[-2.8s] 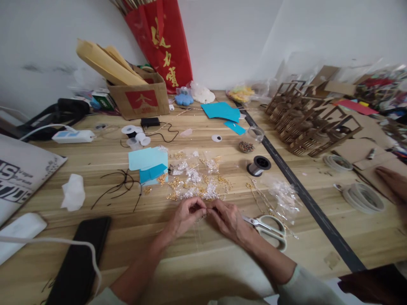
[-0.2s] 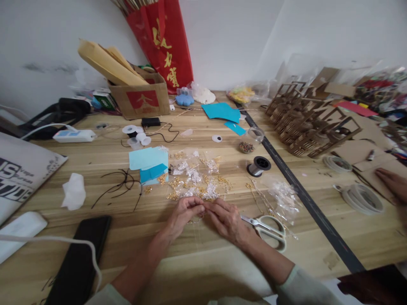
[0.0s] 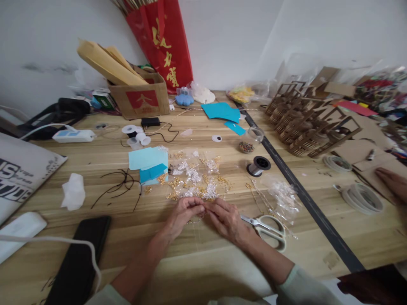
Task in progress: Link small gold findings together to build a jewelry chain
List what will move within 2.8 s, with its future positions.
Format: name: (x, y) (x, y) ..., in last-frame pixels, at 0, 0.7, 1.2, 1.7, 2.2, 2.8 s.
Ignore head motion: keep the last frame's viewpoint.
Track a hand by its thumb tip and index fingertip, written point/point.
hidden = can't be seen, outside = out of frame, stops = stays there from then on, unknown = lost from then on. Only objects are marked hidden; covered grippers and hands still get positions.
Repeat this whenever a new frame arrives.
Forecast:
right hand: (209, 212)/(201, 207) (209, 210)/(204, 210) (212, 211)/(206, 210) stops

